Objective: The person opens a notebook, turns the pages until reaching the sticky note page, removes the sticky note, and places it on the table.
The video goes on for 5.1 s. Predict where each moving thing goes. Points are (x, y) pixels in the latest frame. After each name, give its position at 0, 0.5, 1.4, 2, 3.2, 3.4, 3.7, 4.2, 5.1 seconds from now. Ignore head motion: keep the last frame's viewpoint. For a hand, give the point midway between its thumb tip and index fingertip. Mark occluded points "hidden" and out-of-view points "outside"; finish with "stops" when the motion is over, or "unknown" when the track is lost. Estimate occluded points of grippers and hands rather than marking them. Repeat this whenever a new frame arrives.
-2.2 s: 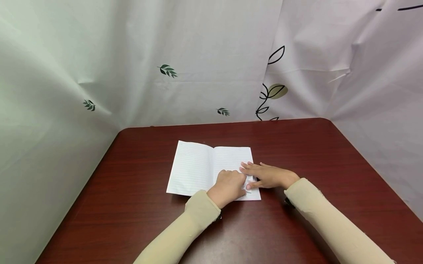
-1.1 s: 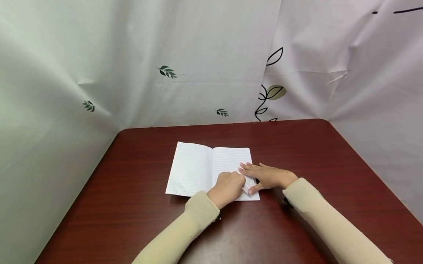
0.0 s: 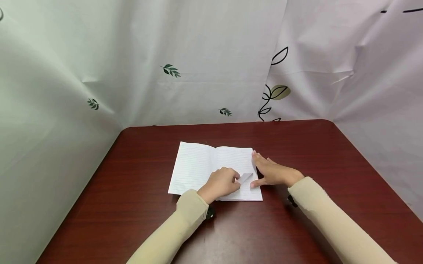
left hand: (236, 186) (224, 178) (214, 162) (198, 163) (170, 177) stops

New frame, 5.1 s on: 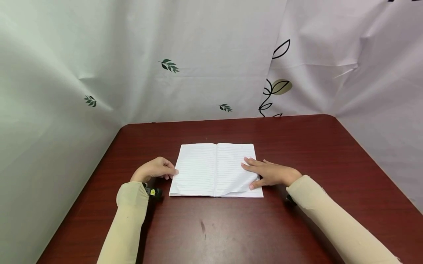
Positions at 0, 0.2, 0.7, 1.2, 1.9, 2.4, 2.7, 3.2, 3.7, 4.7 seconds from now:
left hand: (171, 176) (170, 172) (171, 161) (202, 167) (235, 186) (236, 190) (236, 188) (234, 187) (232, 186) (224, 182)

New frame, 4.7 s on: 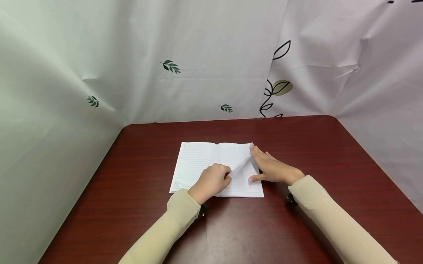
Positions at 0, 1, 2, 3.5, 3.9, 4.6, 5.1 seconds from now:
left hand: (224, 181) (206, 162) (186, 157) (175, 173) stops
right hand: (249, 164) (249, 171) (246, 173) (249, 179) stops

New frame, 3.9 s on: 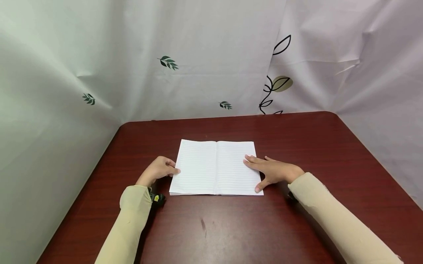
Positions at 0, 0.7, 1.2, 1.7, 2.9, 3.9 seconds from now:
left hand: (173, 172) (174, 171) (173, 171) (173, 163) (233, 184) (233, 185)

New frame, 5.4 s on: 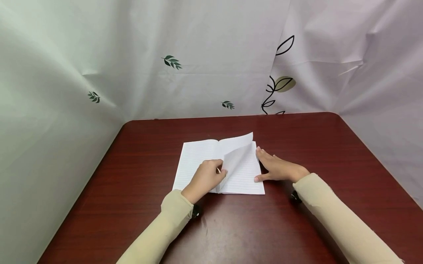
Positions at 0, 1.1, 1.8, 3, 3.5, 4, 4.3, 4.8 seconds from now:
left hand: (220, 174) (193, 158) (180, 165) (176, 176) stops

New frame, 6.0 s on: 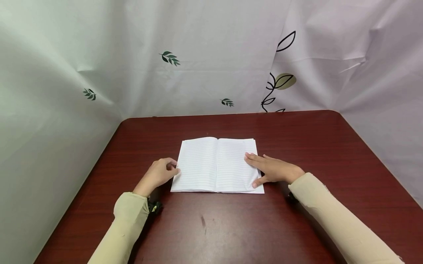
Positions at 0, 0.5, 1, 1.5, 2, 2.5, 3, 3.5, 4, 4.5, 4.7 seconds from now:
left hand: (174, 169) (197, 168) (227, 181) (241, 189) (242, 190) (239, 187) (237, 185) (233, 185) (224, 179) (212, 170) (208, 166)

